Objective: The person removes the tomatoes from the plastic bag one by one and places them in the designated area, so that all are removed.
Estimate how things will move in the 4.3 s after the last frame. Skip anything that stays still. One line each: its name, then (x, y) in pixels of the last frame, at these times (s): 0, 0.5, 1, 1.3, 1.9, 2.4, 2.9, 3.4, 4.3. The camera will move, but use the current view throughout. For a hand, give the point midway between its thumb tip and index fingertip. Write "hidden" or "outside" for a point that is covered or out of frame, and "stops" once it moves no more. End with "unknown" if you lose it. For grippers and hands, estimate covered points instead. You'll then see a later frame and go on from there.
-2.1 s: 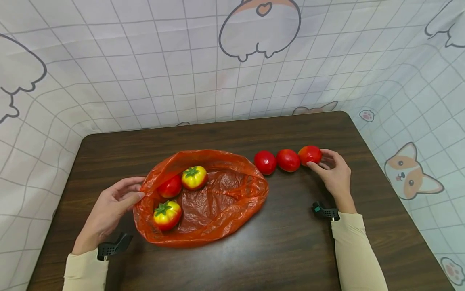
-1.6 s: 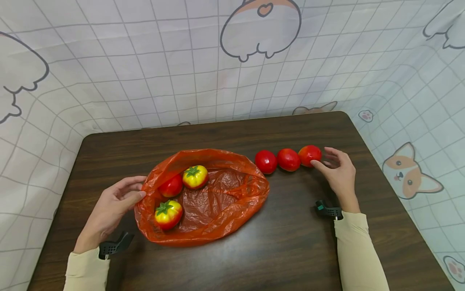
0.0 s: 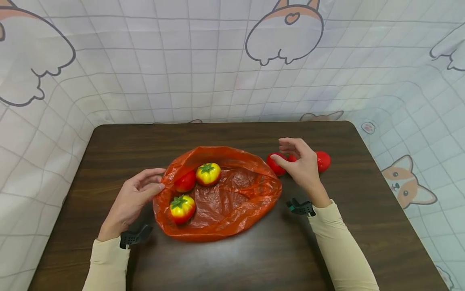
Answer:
yellow tomato with a green top: (209, 174) (209, 174) (209, 174) (209, 174) (209, 172) (209, 173) (210, 173) (217, 172) (246, 166)
right hand: (274, 149) (244, 152) (223, 161) (218, 165) (214, 168) (214, 171) (215, 172) (222, 171) (251, 167)

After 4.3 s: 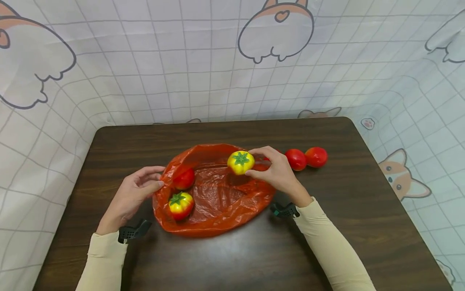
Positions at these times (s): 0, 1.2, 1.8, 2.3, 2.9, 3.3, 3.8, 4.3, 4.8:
yellow tomato with a green top: (240, 162) (274, 160) (283, 165) (287, 171) (287, 177) stops
right hand: (246, 163) (277, 163) (286, 167) (291, 173) (289, 179) (288, 180) (291, 177) (292, 169) (277, 166)

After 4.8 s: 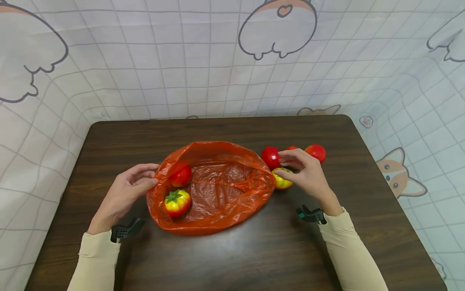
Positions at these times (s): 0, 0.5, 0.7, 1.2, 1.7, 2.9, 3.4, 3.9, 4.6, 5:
yellow and red tomato with a green top: (177, 203) (177, 203) (177, 203) (177, 203) (177, 203) (179, 200) (179, 200) (184, 196) (200, 186) (208, 181)
right hand: (276, 164) (250, 165) (241, 164) (213, 166) (194, 174) (182, 193) (183, 195) (188, 192) (205, 183) (213, 178)

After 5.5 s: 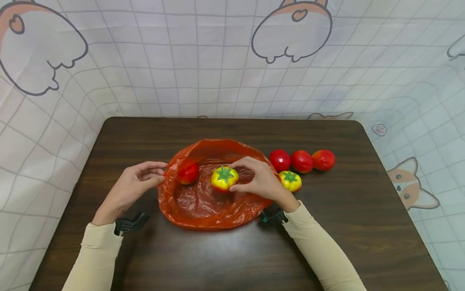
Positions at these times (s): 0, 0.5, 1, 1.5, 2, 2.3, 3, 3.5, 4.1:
yellow and red tomato with a green top: (225, 179) (238, 176) (255, 172) (273, 170) (291, 166) (299, 167) (316, 171) (319, 179) (316, 183)
right hand: (229, 178) (241, 175) (258, 172) (276, 170) (293, 167) (301, 168) (317, 172) (319, 179) (316, 182)

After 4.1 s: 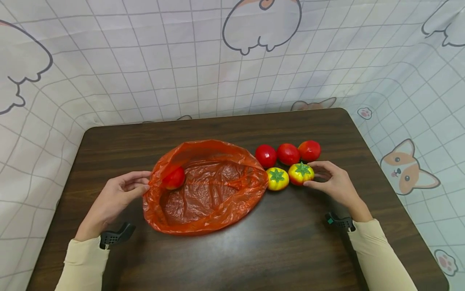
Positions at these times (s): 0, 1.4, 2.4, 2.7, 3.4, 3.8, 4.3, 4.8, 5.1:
right hand: (303, 172) (303, 164) (253, 158) (240, 155) (203, 162) (188, 166) (177, 173) (175, 173) (172, 172)

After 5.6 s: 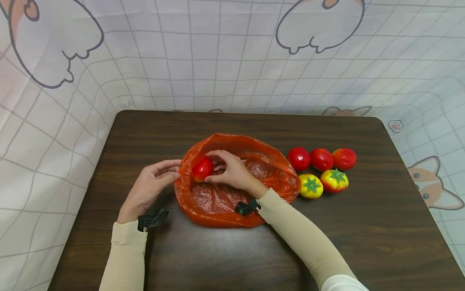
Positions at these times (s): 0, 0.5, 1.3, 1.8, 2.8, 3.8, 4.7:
red tomato with a yellowish underside: (203, 169) (209, 169) (219, 169) (233, 167) (265, 166) (305, 164) (343, 163)
right hand: (206, 166) (214, 167) (224, 167) (239, 165) (270, 166) (310, 165) (345, 163)

